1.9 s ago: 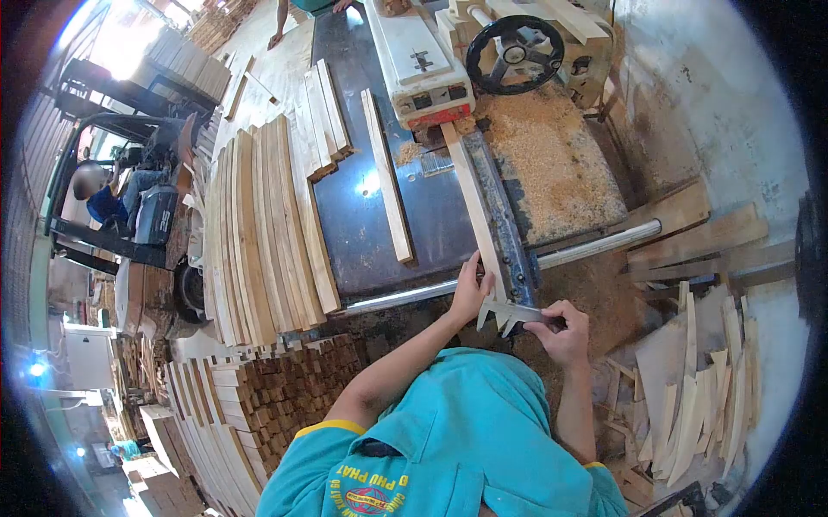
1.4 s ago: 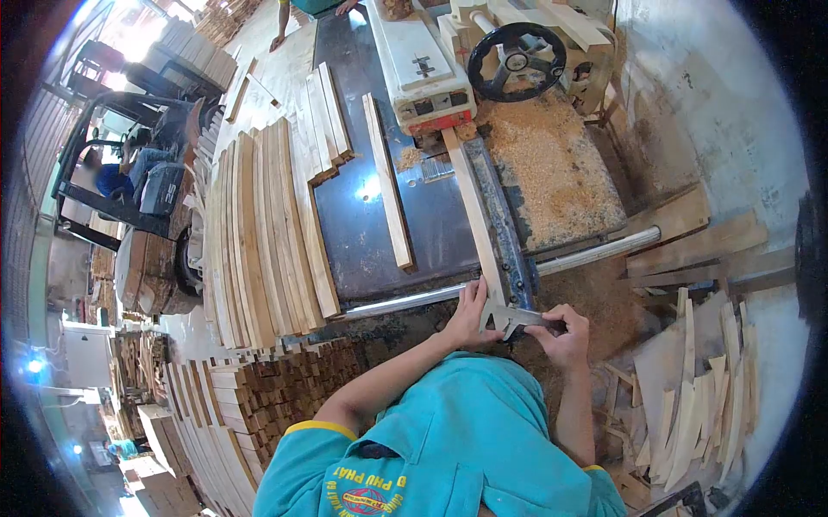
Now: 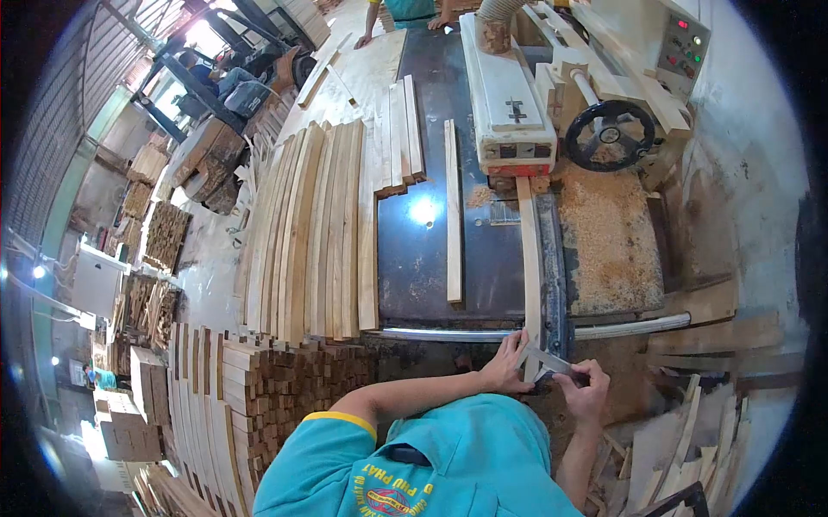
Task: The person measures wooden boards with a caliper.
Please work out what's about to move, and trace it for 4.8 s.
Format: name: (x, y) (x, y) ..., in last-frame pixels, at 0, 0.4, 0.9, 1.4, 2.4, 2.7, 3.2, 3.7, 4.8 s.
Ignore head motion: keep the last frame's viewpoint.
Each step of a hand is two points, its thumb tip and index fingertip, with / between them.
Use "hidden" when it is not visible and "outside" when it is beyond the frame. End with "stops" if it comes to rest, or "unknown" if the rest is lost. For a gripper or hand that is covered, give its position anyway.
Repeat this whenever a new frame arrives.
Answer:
metal caliper: (550, 361) (556, 359) (566, 339) (566, 321) (543, 296) (540, 294) (540, 293) (539, 295) (525, 285)
wooden board: hidden (532, 256) (532, 233) (526, 200) hidden hidden hidden hidden hidden
right hand: (554, 374)/(576, 372) (559, 373)/(580, 369) (567, 352)/(588, 351) (568, 332)/(588, 333) (542, 310)/(555, 315) (537, 304)/(552, 312) (537, 303)/(552, 312) (537, 305)/(548, 313) (532, 305)/(537, 290)

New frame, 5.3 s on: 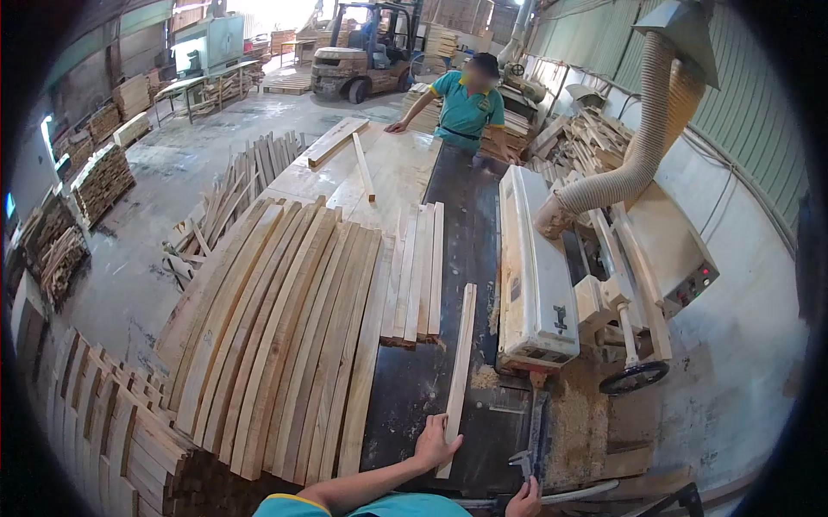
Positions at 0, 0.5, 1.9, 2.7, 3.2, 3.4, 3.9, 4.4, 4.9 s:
metal caliper: (525, 469) (527, 465) (532, 462) (531, 461) (526, 468) (519, 478) (496, 438) (485, 442) (486, 444)
wooden board: hidden hidden (486, 174) (472, 214) (474, 268) (471, 306) (468, 384) (492, 422) (500, 426)
left hand: (461, 436)/(445, 416) (456, 375)/(447, 364) (459, 218)/(447, 222) (467, 251)/(457, 240) (468, 283)/(456, 289) (457, 332)/(457, 333) (425, 433)/(435, 419) (427, 464)/(451, 467) (432, 468)/(455, 466)
right hand: (527, 481)/(532, 475) (529, 478)/(532, 475) (535, 473)/(537, 473) (533, 471)/(539, 471) (529, 474)/(535, 476) (519, 480)/(526, 489) (502, 443)/(512, 439) (499, 455)/(520, 433) (499, 458)/(521, 445)

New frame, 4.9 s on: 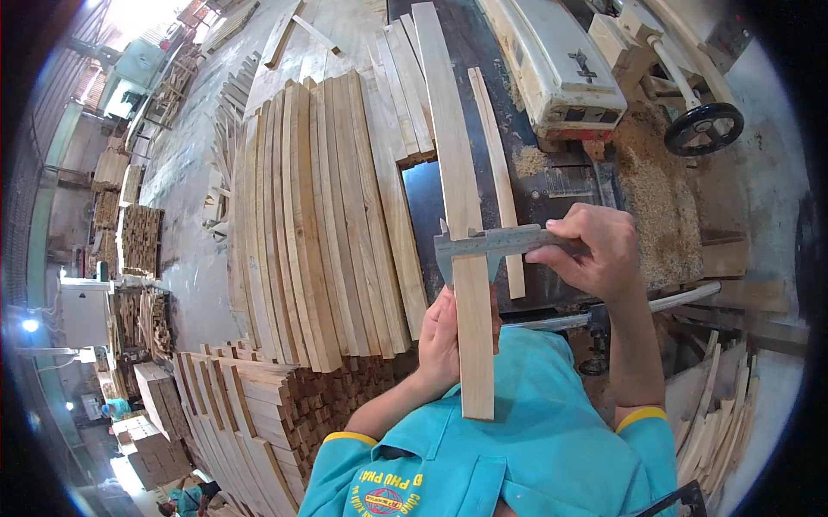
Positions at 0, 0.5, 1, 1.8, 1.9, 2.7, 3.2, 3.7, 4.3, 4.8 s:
metal caliper: (502, 240) (500, 241) (497, 233) (496, 221) (504, 211) (543, 230) (533, 227) (543, 227) (555, 223) (611, 240)
wooden board: (459, 200) (457, 206) (449, 200) (438, 193) (428, 192) (398, 112) (388, 109) (371, 56) (357, 2) (342, 6)
left hand: (440, 295)/(481, 284) (440, 293)/(480, 281) (473, 299)/(456, 255) (471, 289)/(452, 249) (470, 277)/(450, 241) (415, 176)/(427, 171) (420, 155)/(406, 141) (390, 77)/(378, 78) (373, 22)/(360, 25) (518, 199)/(492, 200)
right hand: (528, 261)/(558, 234) (529, 260)/(556, 234) (524, 246)/(550, 220) (515, 239)/(545, 220) (524, 231)/(548, 213) (554, 243)/(571, 238) (544, 237)/(561, 232) (555, 240)/(571, 236) (560, 234)/(577, 230) (614, 254)/(624, 259)

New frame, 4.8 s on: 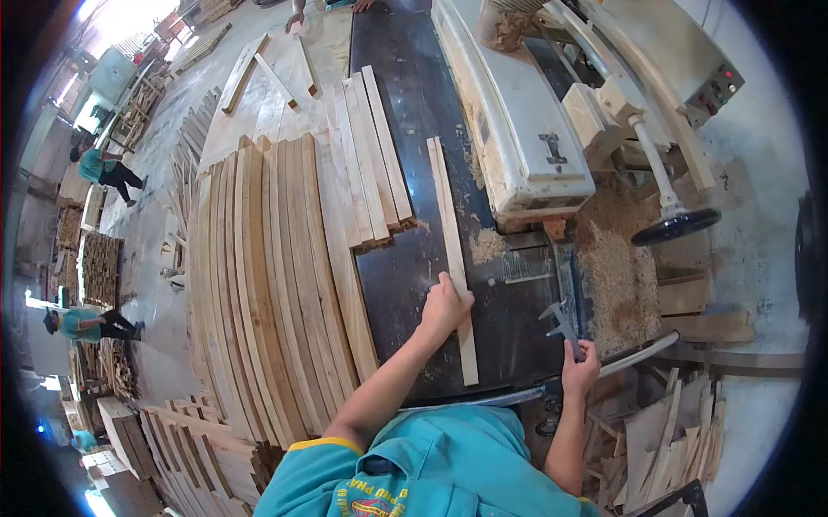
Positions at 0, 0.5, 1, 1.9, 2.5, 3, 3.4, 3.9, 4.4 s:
metal caliper: (567, 327) (567, 336) (504, 356) (470, 394) (473, 376) (468, 383) (469, 382) (470, 379) (479, 364)
wooden board: (453, 255) (453, 304) (447, 341) (444, 379) (437, 371) (447, 366) stops
left hand: (474, 293)/(447, 292) (463, 339)/(466, 334) (437, 401)/(447, 386) (407, 459)/(451, 416) (435, 431)/(425, 410) (454, 430)/(429, 411) (455, 427)/(432, 408) (458, 427)/(432, 404) (444, 413)/(437, 396)
right hand: (568, 341)/(578, 344) (568, 349)/(579, 346) (522, 371)/(536, 350) (483, 417)/(518, 383) (497, 393)/(514, 373) (486, 394)/(503, 378) (482, 399)/(513, 378) (483, 398)/(516, 376) (493, 382)/(512, 365)

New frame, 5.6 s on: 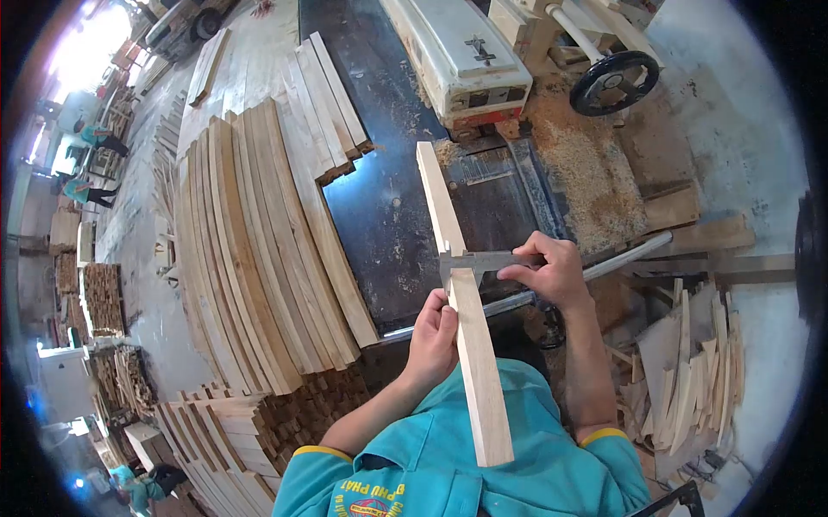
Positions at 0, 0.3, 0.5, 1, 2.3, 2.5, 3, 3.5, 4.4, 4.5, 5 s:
metal caliper: (489, 261) (529, 280) (576, 279) (637, 327) (617, 342) (617, 341) (616, 331) (614, 315) (572, 279) stops
wooden board: (463, 291) (508, 314) (530, 316) (543, 270) (549, 257) (549, 255) (544, 239) (528, 198) (502, 148) (500, 144) hidden
left hand: (440, 301)/(461, 303) (486, 323)/(499, 323) (524, 329)/(524, 323) (548, 297)/(537, 287) (564, 374)/(554, 324) (564, 371)/(554, 322) (560, 348)/(549, 298) (544, 288)/(529, 233) (505, 191)/(487, 154) (475, 174)/(459, 150) (385, 125)/(365, 119)
right hand: (499, 278)/(525, 262) (543, 296)/(560, 278) (586, 298)/(597, 285) (643, 342)/(647, 335) (623, 354)/(630, 350) (621, 353)/(630, 349) (621, 344)/(628, 343) (618, 329)/(625, 330) (571, 292)/(579, 298) stops

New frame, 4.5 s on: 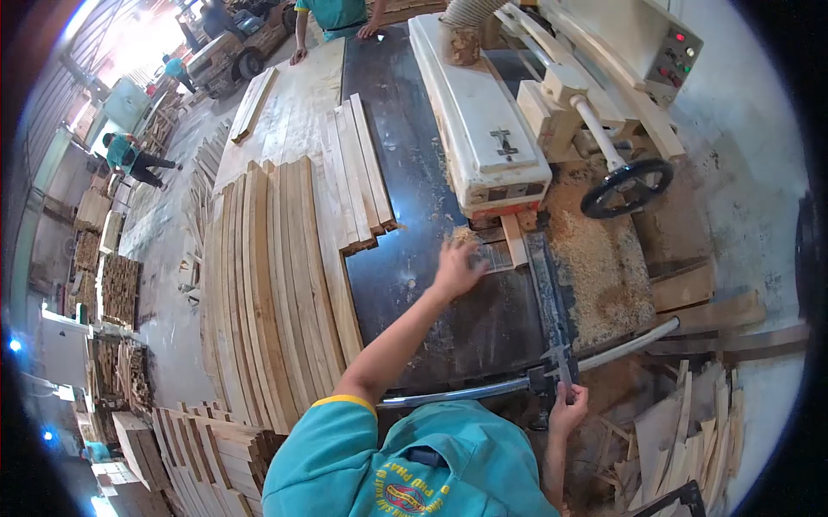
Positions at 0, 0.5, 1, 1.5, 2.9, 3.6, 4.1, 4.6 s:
wooden board: (373, 160) (376, 154) (399, 203) (396, 269) (407, 280) (417, 280) stops
left hand: (487, 266)/(474, 241) (409, 208)/(391, 199) (412, 267)/(415, 250) (396, 338)/(416, 315) (406, 333)/(432, 335) (433, 339)/(438, 343) stops

